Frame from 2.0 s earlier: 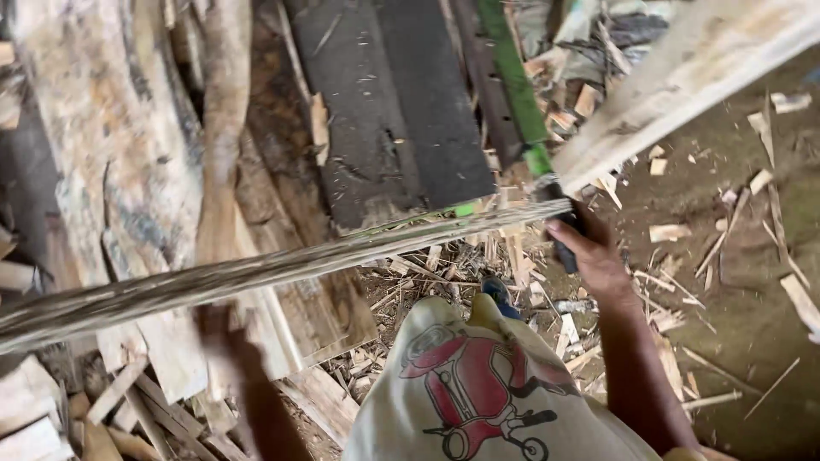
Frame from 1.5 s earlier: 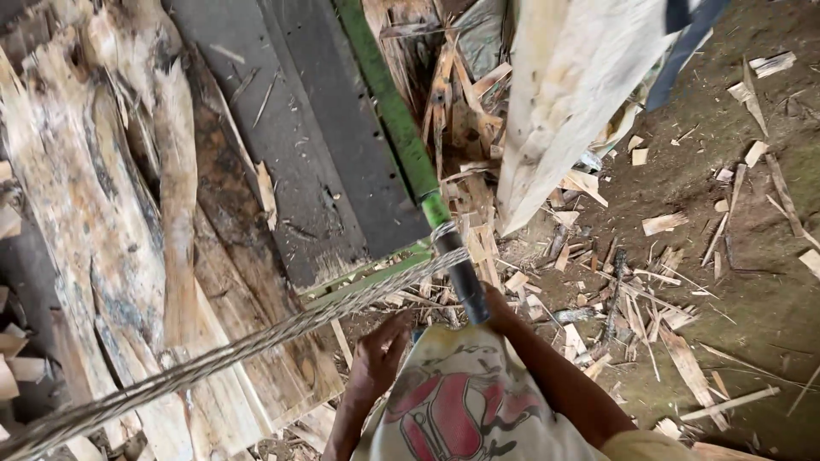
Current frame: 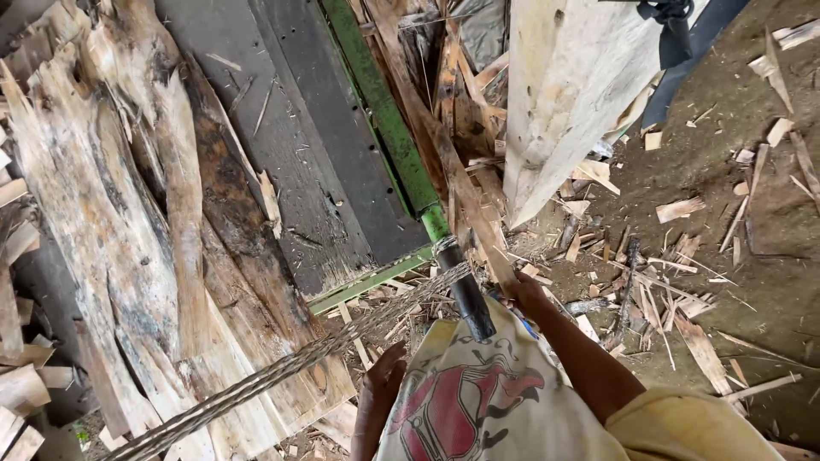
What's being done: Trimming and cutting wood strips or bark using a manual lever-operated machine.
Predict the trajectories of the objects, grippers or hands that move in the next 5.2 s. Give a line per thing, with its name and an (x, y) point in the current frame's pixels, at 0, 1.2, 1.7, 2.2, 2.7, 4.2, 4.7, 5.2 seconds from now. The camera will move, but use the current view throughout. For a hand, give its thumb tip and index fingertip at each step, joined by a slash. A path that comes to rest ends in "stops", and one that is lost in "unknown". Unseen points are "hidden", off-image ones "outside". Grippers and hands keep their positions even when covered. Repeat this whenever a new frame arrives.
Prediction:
green cutter lever with blade and black grip: (391, 128) (391, 128) (391, 128) (391, 128) (391, 128) (391, 128) (376, 103) (367, 109)
thin wood offcut: (446, 160) (469, 94) hidden hidden hidden hidden hidden hidden
long narrow veneer strip: (183, 205) (183, 205) (183, 205) (201, 208) (339, 181) (395, 149) (388, 108) (391, 107)
left hand: (401, 362)/(402, 343) (328, 355)/(305, 346) (203, 358)/(170, 384) (179, 330)/(180, 321) (393, 356)/(366, 331) (428, 292)/(427, 288) (422, 220)/(412, 207) (418, 201)/(414, 198)
right hand: (506, 280)/(503, 275) (482, 254)/(484, 242) unknown

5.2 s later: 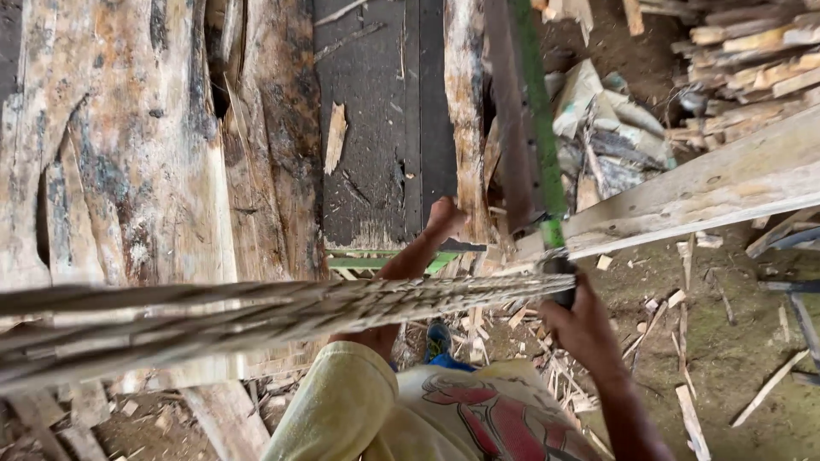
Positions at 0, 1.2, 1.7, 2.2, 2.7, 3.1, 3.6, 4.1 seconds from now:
green cutter lever with blade and black grip: (534, 122) (510, 134) (521, 117) (545, 178) (545, 178) (545, 178) (545, 178) (549, 124)
long narrow veneer strip: (466, 115) (471, 119) (428, 133) (296, 335) (139, 254) (262, 232) (337, 258) (291, 180)
left hand: (468, 215)/(461, 209) (467, 215)/(463, 208) (374, 260)/(381, 262) outside (182, 394)/(190, 316) (349, 306)/(351, 294) (336, 259)/(332, 246) (358, 179)/(357, 177)
right hand: (542, 301)/(558, 268) (500, 298)/(513, 281) (566, 309)/(533, 293) (420, 251)/(432, 222) (378, 285)/(379, 276) (415, 283)/(418, 274) (477, 296)/(483, 273) (539, 282)/(546, 265)

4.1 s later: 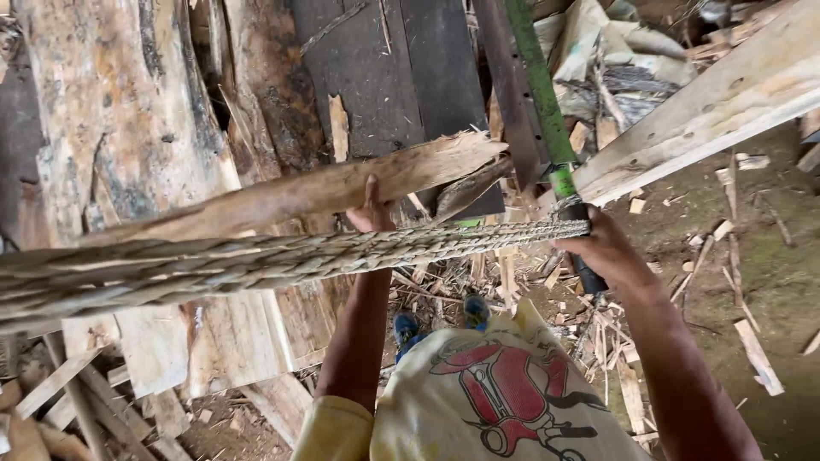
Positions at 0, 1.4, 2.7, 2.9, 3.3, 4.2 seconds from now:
green cutter lever with blade and black grip: (534, 90) (532, 101) (520, 92) (509, 94) (511, 101) (504, 117)
long narrow veneer strip: (307, 195) (404, 171) (465, 139) (459, 124) (462, 120) (398, 129)
left hand: (368, 178)/(367, 178) (424, 189)/(410, 189) (474, 224)/(466, 212) (469, 203)/(462, 197) (468, 189)/(452, 186) (422, 211)/(402, 203)
right hand: (555, 243)/(559, 226) (566, 262)/(532, 256) (548, 271)/(553, 249) (539, 270)/(553, 234) (541, 272)/(554, 248) (533, 276)/(546, 251)

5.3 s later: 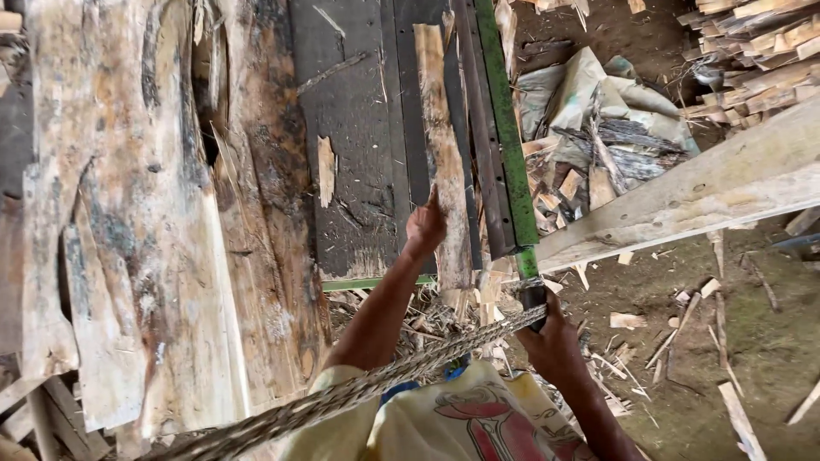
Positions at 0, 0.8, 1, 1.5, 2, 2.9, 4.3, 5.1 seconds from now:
green cutter lever with blade and black grip: (502, 141) (506, 151) (507, 156) (492, 165) (497, 146) (506, 149) (499, 153) (495, 151)
long narrow veneer strip: (442, 154) (463, 160) (465, 158) (438, 166) (407, 198) (377, 237) (346, 263) (293, 257)
left hand: (439, 215)/(431, 185) (452, 192)/(450, 174) (451, 187)/(452, 166) (445, 219)/(428, 182) (406, 269)/(409, 261) (393, 310)/(393, 306) (360, 340)/(382, 330) (358, 331)/(360, 328)

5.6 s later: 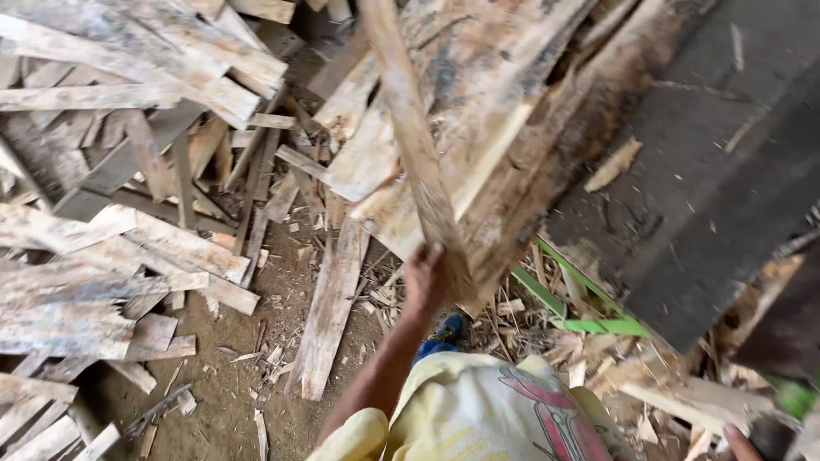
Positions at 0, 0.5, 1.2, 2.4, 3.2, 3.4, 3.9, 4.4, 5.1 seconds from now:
green cutter lever with blade and black grip: (792, 314) (800, 301) outside outside outside outside outside (807, 288) outside
long narrow veneer strip: (413, 141) (123, 18) hidden hidden hidden hidden hidden hidden hidden
short pointed veneer strip: hidden hidden (503, 216) (565, 228) (623, 290) (614, 276) (621, 257) (621, 238) (740, 273)
wide mottled veneer sheet with a hole: (493, 128) (493, 128) (490, 108) (493, 121) stops
left hand: (439, 244)/(441, 240) (363, 143)/(359, 126) (461, 240)/(454, 229) (528, 279)/(527, 262) (547, 275)/(561, 264) (568, 243)/(588, 241) (595, 213)/(601, 209) (597, 206)/(597, 206) (697, 287)/(696, 280)
right hand: (748, 427)/(757, 424) (751, 437)/(730, 428) (743, 437)/(743, 437) (541, 317)/(564, 308) (766, 459)/(723, 431) (759, 454)/(780, 415) (740, 454)/(782, 439) (681, 424)/(716, 421) (706, 441)/(750, 429)

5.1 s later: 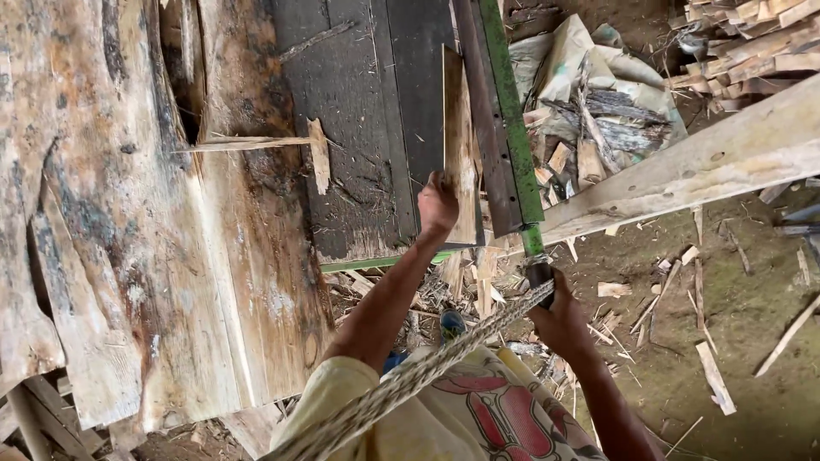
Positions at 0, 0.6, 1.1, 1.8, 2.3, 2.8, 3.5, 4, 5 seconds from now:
green cutter lever with blade and black grip: (507, 128) (514, 132) (507, 133) (492, 140) (501, 131) (494, 100) (484, 90) (492, 72) (481, 57)
short pointed veneer strip: (459, 147) (456, 157) (461, 131) (456, 134) (431, 169) (318, 271) outside stops
wide mottled veneer sheet with a hole: (186, 192) (186, 192) (186, 192) (186, 192) (186, 192) (186, 192) (186, 192) (187, 204) (320, 173)
left hand: (448, 181)/(444, 175) (451, 192)/(442, 190) (457, 162)/(446, 162) (453, 167)/(445, 166) (425, 215)/(424, 207) (313, 299)/(321, 288) (188, 391)/(144, 431) (211, 422)/(225, 420) (273, 412)/(293, 385)
right hand: (532, 306)/(546, 266) (540, 310)/(553, 265) (532, 308)/(543, 266) (505, 307)/(524, 278) (519, 303)/(535, 279) (537, 303)/(553, 280) (535, 295)/(547, 289) (560, 279)/(550, 276) (465, 302)/(487, 277)

